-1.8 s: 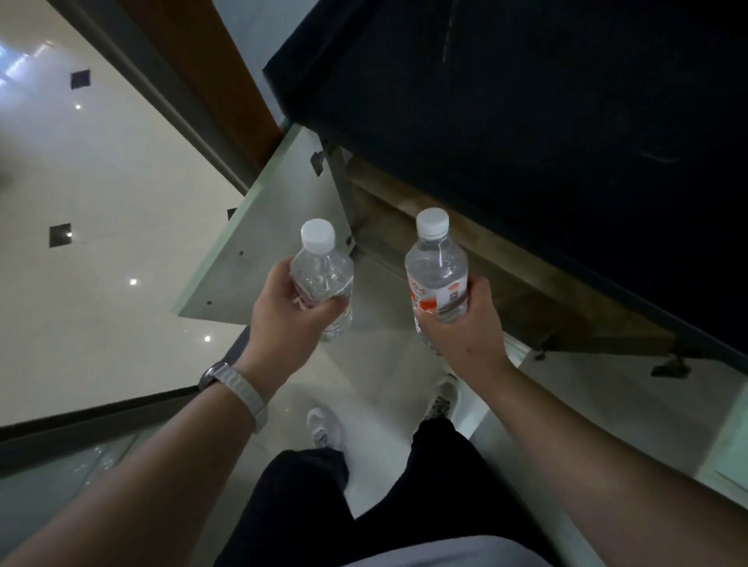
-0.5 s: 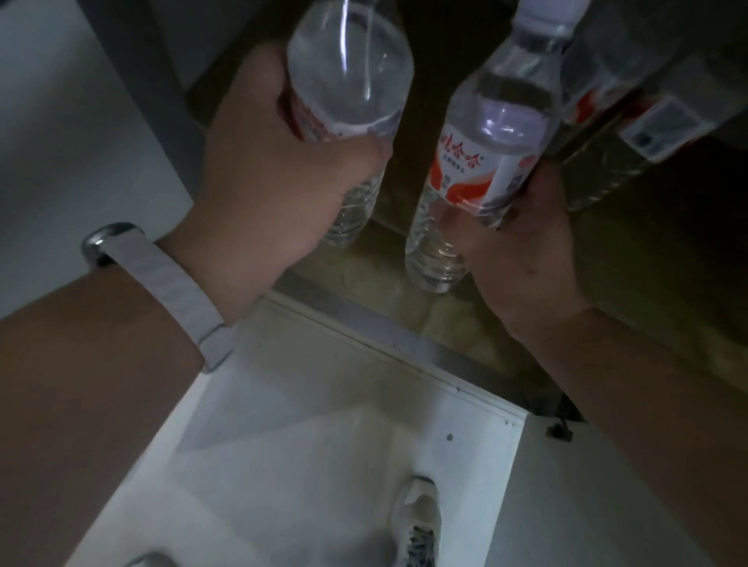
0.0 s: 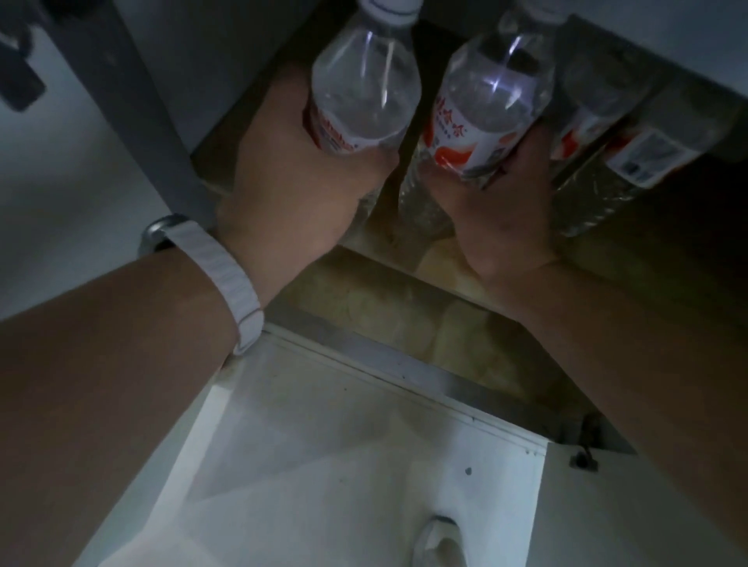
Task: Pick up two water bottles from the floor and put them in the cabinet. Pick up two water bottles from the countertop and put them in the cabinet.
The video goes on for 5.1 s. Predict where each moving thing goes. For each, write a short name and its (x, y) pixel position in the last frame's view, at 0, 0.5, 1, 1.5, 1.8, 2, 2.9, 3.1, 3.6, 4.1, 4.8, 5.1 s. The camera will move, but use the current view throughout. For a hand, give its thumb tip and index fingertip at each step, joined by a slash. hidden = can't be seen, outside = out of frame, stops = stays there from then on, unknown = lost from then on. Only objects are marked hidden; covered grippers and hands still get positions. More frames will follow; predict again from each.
red-label water bottle: (362, 111) (356, 114) (356, 112) (357, 89) (355, 93) (355, 83) hidden hidden hidden hidden hidden hidden
red-label water bottle: (477, 123) (475, 128) (456, 107) (434, 82) (433, 84) (437, 79) hidden hidden hidden hidden hidden hidden
left hand: (406, 138)/(352, 79) (382, 195)/(334, 124) (370, 193)/(329, 125) (377, 175)/(323, 112) (360, 192)/(314, 122) (331, 225)/(294, 147) unknown
right hand: (421, 173)/(490, 115) (408, 224)/(448, 184) (400, 193)/(437, 160) (376, 150)/(424, 116) (379, 165)/(420, 125) (401, 208)/(440, 157) unknown

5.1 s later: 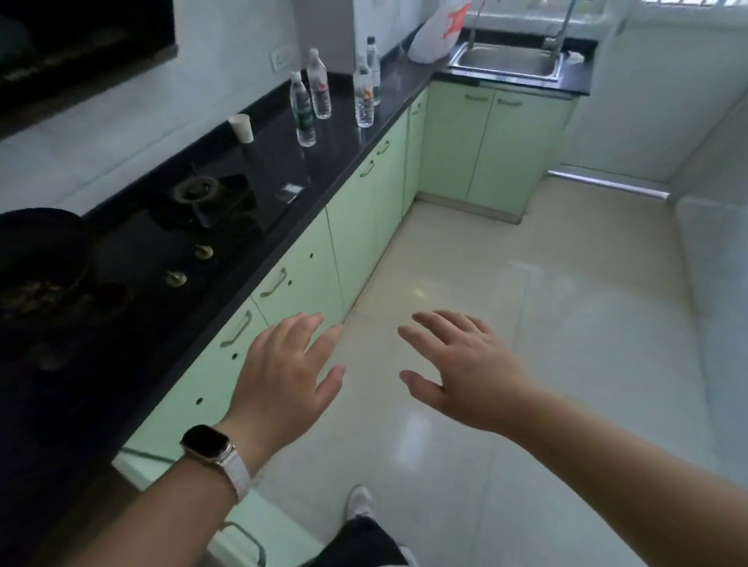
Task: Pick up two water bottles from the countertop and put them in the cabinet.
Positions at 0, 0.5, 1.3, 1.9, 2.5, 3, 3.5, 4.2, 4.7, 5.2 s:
red-label water bottle: (363, 93) (363, 93) (363, 93) (363, 93) (363, 93) (363, 93) (363, 93) (362, 94) (347, 92) (335, 80)
left hand: (336, 366)/(327, 335) (378, 243)/(378, 224) (461, 163)/(456, 153) (460, 118)/(450, 112) (391, 89)/(382, 88) (354, 89)/(340, 94) (330, 101)/(313, 106) (313, 104)/(293, 105) (308, 103)/(290, 99) (315, 94)/(299, 84)
right hand: (407, 374)/(410, 336) (427, 246)/(439, 227) (500, 160)/(504, 154) (497, 110)/(493, 105) (427, 71)/(425, 70) (392, 66)/(388, 61) (376, 78)/(372, 69) (362, 93)/(358, 82) (345, 93)/(342, 79) (336, 82)/(329, 63)

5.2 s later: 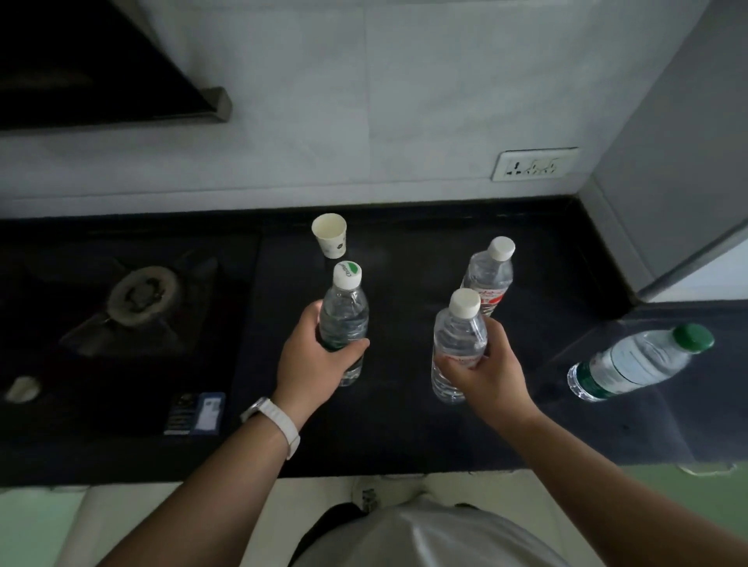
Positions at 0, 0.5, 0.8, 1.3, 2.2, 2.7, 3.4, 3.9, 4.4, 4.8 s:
dark-green-label water bottle with white cap: (344, 324) (285, 444) outside outside hidden outside outside hidden outside outside
red-label water bottle: (458, 346) (406, 395) (328, 495) outside outside outside outside outside outside outside
left hand: (366, 344)/(344, 312) (324, 457)/(275, 432) outside outside unknown
right hand: (437, 362)/(459, 322) (394, 427)/(402, 369) (323, 537)/(313, 487) outside outside outside outside unknown

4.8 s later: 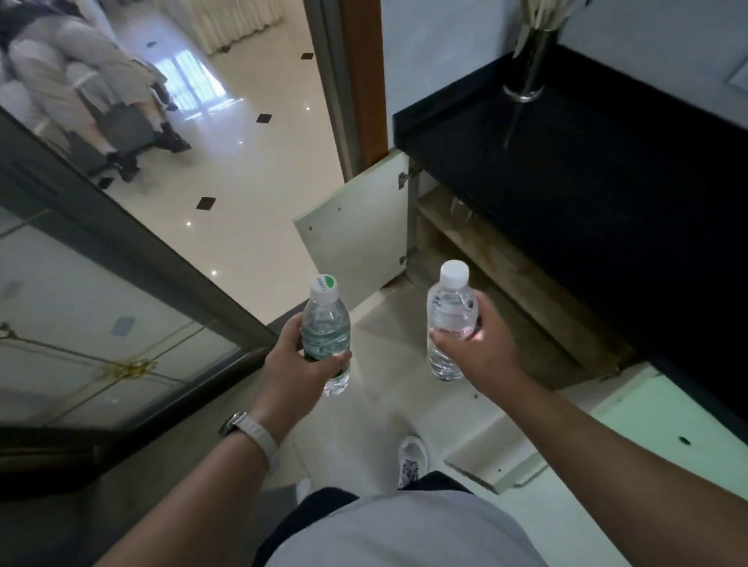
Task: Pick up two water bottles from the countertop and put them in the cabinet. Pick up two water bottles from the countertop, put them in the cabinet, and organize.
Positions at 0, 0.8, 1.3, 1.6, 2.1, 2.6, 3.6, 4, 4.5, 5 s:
dark-green-label water bottle with white cap: (326, 333) (389, 195) (405, 193) (417, 213) (435, 246) (452, 242) (488, 216) (488, 216) (486, 220) hidden
red-label water bottle: (451, 320) (464, 237) (458, 228) (463, 244) (468, 270) (484, 265) (527, 235) (524, 237) (518, 241) hidden
left hand: (348, 358)/(329, 322) (391, 228)/(390, 205) (405, 224)/(408, 197) (419, 238)/(418, 215) (441, 264)/(439, 244) (457, 256)/(459, 237) (495, 228)/(496, 206) (486, 230)/(486, 210) (462, 270)/(471, 257) (443, 263)/(448, 253)
right hand: (432, 336)/(447, 303) (443, 234)/(471, 223) (440, 226)/(467, 213) (446, 244)/(469, 232) (453, 272)/(470, 262) (470, 267)/(485, 258) (513, 233)/(534, 227) (509, 238)/(530, 232) (494, 269)/(511, 263) (468, 269)/(481, 269)

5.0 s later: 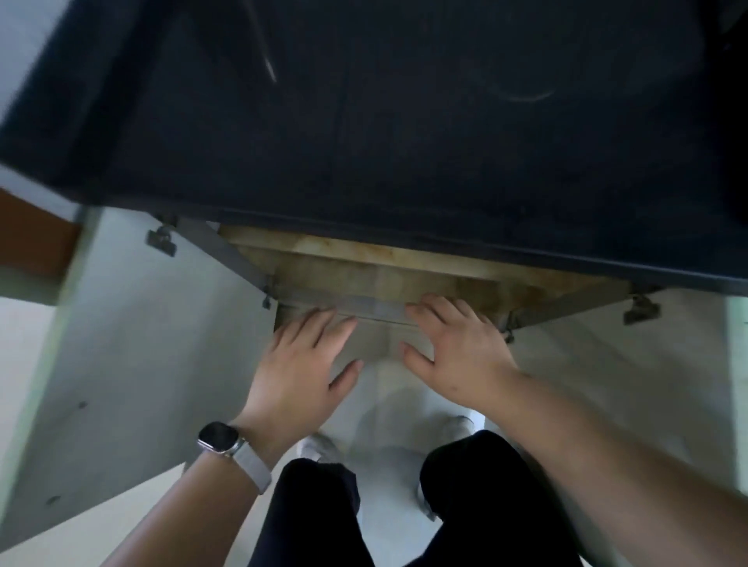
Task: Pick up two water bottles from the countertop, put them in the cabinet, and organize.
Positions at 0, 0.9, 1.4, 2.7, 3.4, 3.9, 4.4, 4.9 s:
left hand: (354, 360)/(343, 324) outside/(590, 399) unknown

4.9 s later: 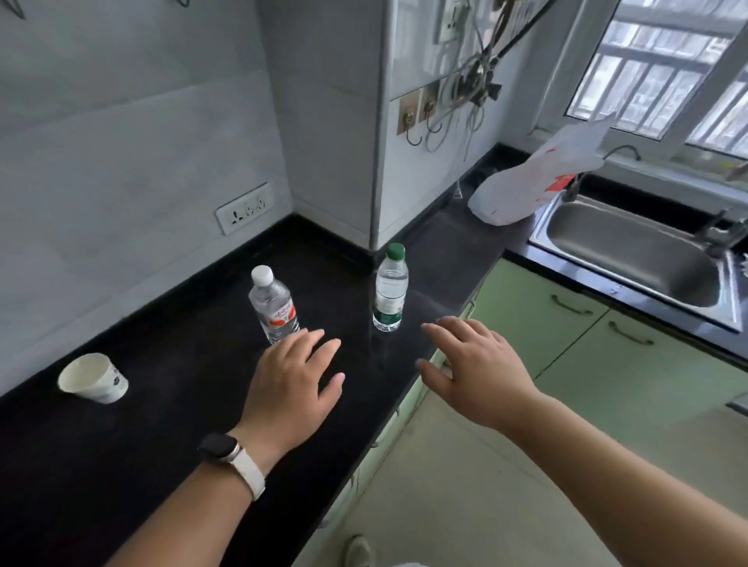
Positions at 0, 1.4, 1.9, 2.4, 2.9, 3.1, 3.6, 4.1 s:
red-label water bottle: (275, 307) (271, 311) (287, 311) (286, 328) (337, 450) outside outside hidden
green-capped water bottle: (390, 289) (389, 289) (388, 283) (360, 277) (350, 332) (360, 392) outside hidden
left hand: (336, 375)/(328, 348) (295, 304)/(254, 296) (307, 304)/(275, 294) (314, 315)/(265, 310) (367, 419)/(319, 449) (409, 521)/outside outside unknown
right hand: (421, 361)/(427, 332) (396, 300)/(384, 269) (388, 291)/(382, 265) (367, 285)/(357, 260) (365, 336)/(339, 311) (379, 399)/(344, 371) outside unknown

